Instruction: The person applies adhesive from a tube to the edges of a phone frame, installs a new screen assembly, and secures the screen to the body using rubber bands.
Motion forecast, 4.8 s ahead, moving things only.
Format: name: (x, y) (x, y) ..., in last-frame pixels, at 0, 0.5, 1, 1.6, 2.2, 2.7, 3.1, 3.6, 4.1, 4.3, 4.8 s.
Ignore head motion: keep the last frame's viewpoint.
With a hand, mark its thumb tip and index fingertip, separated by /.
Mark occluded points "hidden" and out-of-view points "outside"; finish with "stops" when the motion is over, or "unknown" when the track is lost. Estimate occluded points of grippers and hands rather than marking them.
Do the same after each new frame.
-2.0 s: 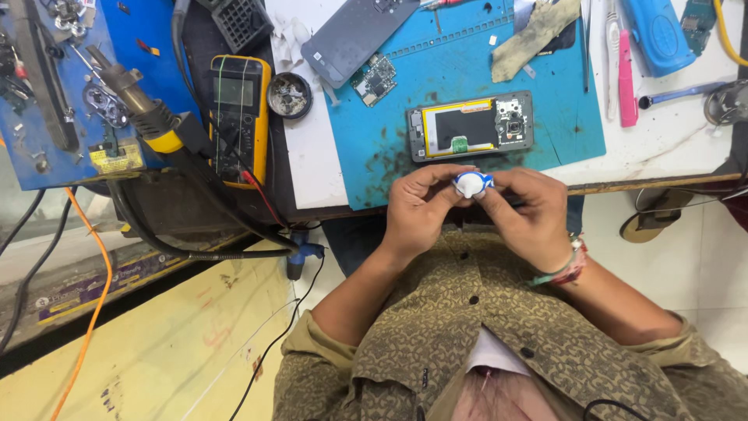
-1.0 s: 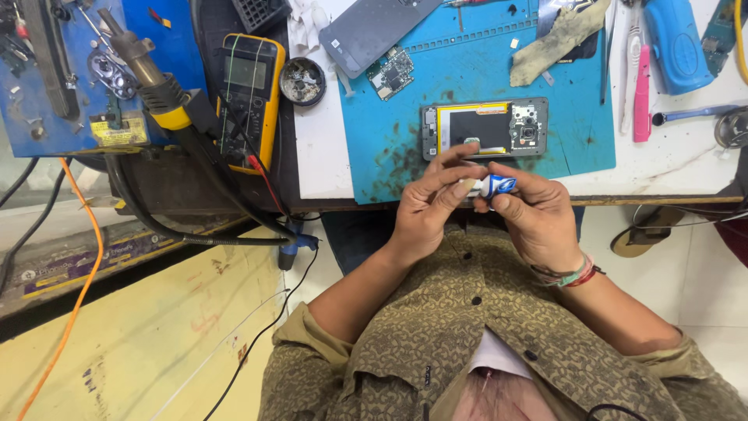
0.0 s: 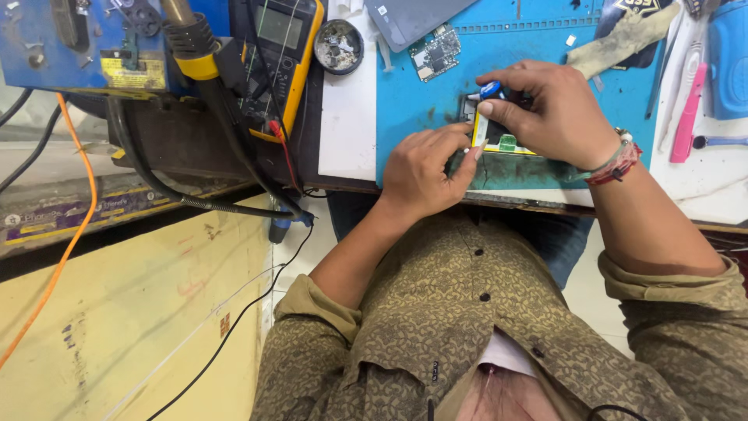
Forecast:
blue and white glue tube: (490, 90) (493, 85) (559, 86) (615, 110) (566, 153) (493, 99) (487, 99) (478, 119) (474, 147) (474, 160) (507, 162)
small white tube cap: hidden hidden hidden hidden hidden (441, 162) (445, 172) (435, 172) (425, 171) (423, 170) (429, 175)
left hand: (476, 150)/(466, 146) (475, 150)/(463, 149) (475, 149)/(462, 152) (479, 150)/(466, 151) (480, 152)/(466, 153) (457, 151)/(445, 152) (462, 161)/(447, 163) (465, 166)/(453, 163) (444, 156)/(432, 164) (443, 152)/(430, 164) (451, 157)/(433, 169)
right hand: (483, 109)/(481, 81) (484, 101)/(492, 83) (549, 103)/(558, 87) (599, 121)/(610, 111) (555, 165)/(570, 150) (480, 113)/(490, 87) (475, 113)/(488, 91) (467, 132)/(475, 107) (465, 159)/(473, 136) (465, 171)/(472, 149) (497, 176)/(507, 155)

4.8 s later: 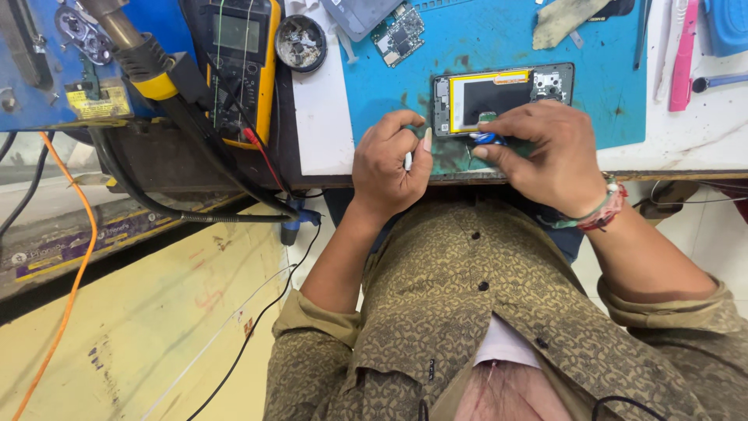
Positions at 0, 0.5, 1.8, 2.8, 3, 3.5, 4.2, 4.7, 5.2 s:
blue and white glue tube: (486, 137) (552, 133) (596, 81) (562, 91) (561, 100) (557, 125) (611, 85) (644, 67) (655, 55)
small white tube cap: (408, 161) (411, 161) (413, 157) (412, 159) (411, 159) (410, 158) (387, 123) (417, 130) (417, 130)
grey phone back cover: (360, 12) (360, 12) (360, 12) (360, 12) (360, 12) (360, 12) (360, 12) (384, 4) (436, 38)
left hand: (427, 140)/(411, 155) (426, 142)/(412, 152) (427, 142)/(412, 152) (426, 142)/(412, 152) (425, 141)/(411, 153) (425, 142)/(411, 152) (398, 104)/(381, 105) (372, 57)/outside (369, 53)/(372, 39)
right hand: (478, 153)/(485, 129) (543, 144)/(558, 130) (594, 98)/(603, 79) (552, 101)/(567, 85) (545, 108)/(566, 93) (545, 133)/(562, 120) (592, 91)/(610, 82) (621, 87)/(658, 56) (595, 111)/(632, 79)

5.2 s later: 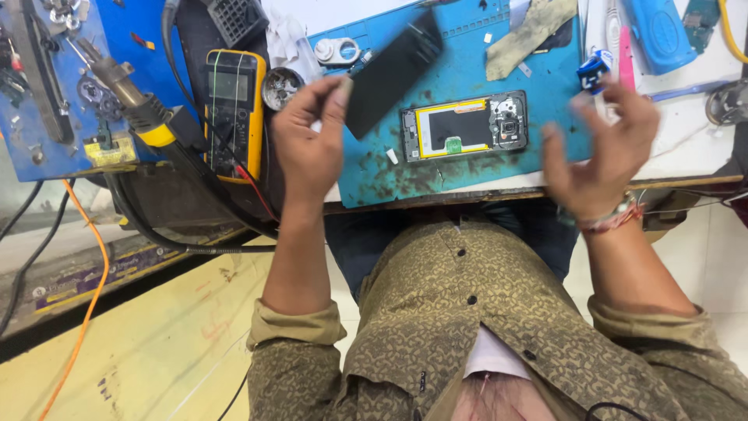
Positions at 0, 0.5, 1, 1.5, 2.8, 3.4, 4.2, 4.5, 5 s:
grey phone back cover: (389, 72) (468, 145) (458, 123) (454, 123) (441, 131) (463, 124) (471, 130) (470, 122) (469, 117)
left hand: (343, 89)/(345, 78) (398, 158)/(388, 128) (413, 177)/(407, 150) (414, 174)/(409, 152) (427, 161)/(420, 97) (428, 160)/(421, 98) (431, 164)/(421, 114) (471, 192)/(445, 112) (472, 219)/(466, 115)
right hand: (548, 125)/(573, 94) (467, 182)/(459, 143) (461, 159)/(448, 124) (461, 159)/(449, 125) (456, 159)/(447, 126) (502, 149)/(502, 102) (510, 142)/(522, 109) (492, 138)/(518, 102) (483, 145)/(494, 109)

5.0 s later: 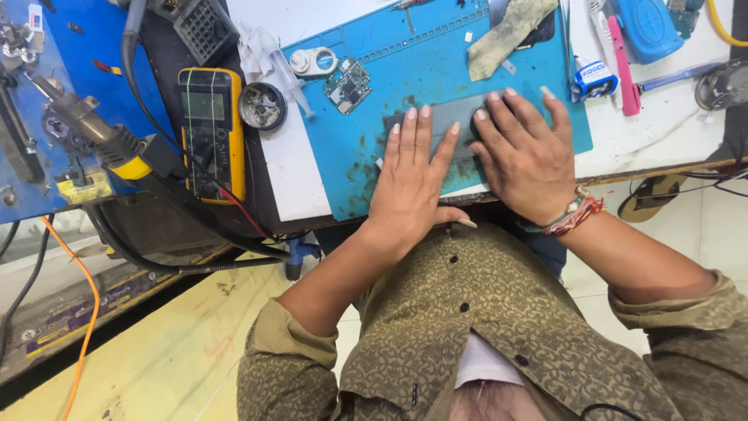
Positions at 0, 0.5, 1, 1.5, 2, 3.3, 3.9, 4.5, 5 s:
phone body frame: hidden hidden hidden hidden hidden (463, 150) (468, 162) (472, 175) (427, 111)
grey phone back cover: (456, 126) (455, 129) (453, 125) (453, 126) (453, 124) (461, 144) (465, 156) (469, 168) hidden
left hand: (467, 226)/(453, 123) (467, 226)/(453, 121) (462, 209)/(449, 121) (461, 197)/(448, 117) (464, 201)/(451, 117) (460, 186)/(446, 127) (455, 216)/(454, 151) (446, 208)/(442, 167) (405, 94)/(405, 82)
right hand: (473, 152)/(481, 116) (458, 191)/(479, 114) (454, 201)/(470, 113) (451, 201)/(466, 113) (451, 204)/(466, 112) (500, 220)/(473, 199) (497, 205)/(481, 194) (488, 218)/(472, 207) (402, 215)/(405, 188)

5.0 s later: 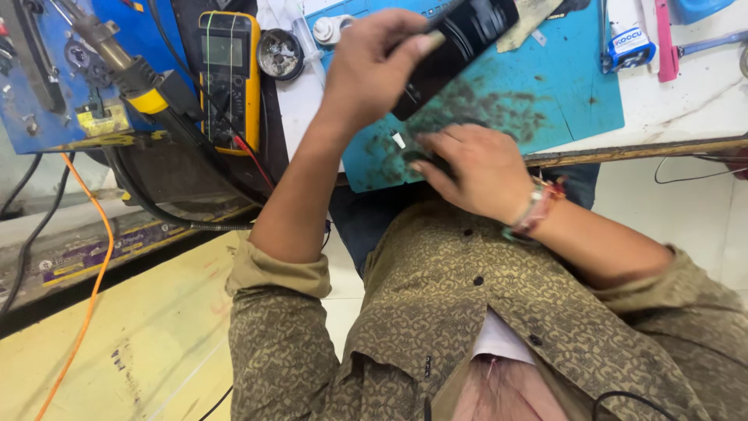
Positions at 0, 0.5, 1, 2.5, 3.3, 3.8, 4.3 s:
phone body frame: (453, 53) (411, 72) (495, 88) (485, 77) stops
phone screen assembly: (453, 53) (411, 70) (494, 87) (387, 110) (395, 116) (407, 118) (367, 138)
left hand: (431, 41)/(432, 29) (376, 71)/(382, 61) (480, 90)/(471, 58) (416, 160)/(373, 68) (428, 162)/(393, 74) (429, 168)/(394, 74) (380, 176)/(330, 109)
right hand: (418, 171)/(423, 144) (533, 17)/(536, 8) (582, 85)/(580, 69) (396, 136)/(406, 112) (411, 110)/(403, 94) (421, 66)/(410, 47) (284, 58)/(246, 26)

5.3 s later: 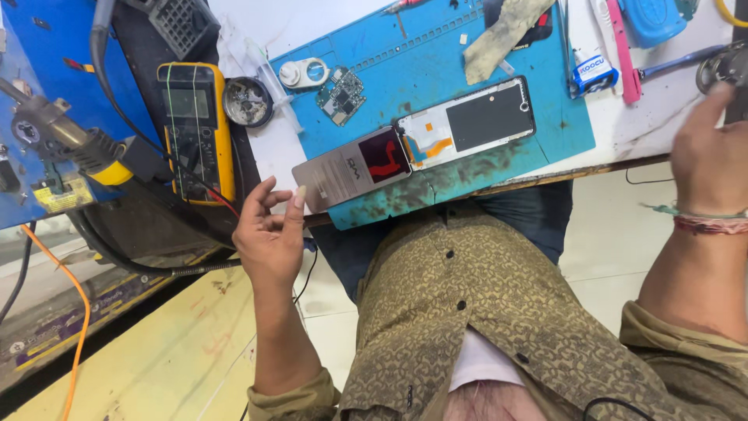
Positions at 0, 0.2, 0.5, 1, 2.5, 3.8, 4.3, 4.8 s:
blue and white glue tube: (593, 74) (593, 74) (582, 85) (609, 68) (489, 180) (472, 159) (478, 115) (414, 125)
left hand: (300, 197)/(274, 179) (353, 194)/(316, 164) (407, 191)/(370, 129) (448, 201)/(429, 153) (469, 167)/(481, 143) (467, 158)/(457, 120) (495, 213)/(480, 162) (485, 209)/(473, 156)
right hand: (717, 102)/(713, 85) (611, 125)/(630, 85) (575, 109)/(599, 73) (647, 75)/(616, 59) (512, 161)/(504, 146) (479, 167)/(487, 144) (478, 135)/(482, 102) (422, 135)/(425, 111)

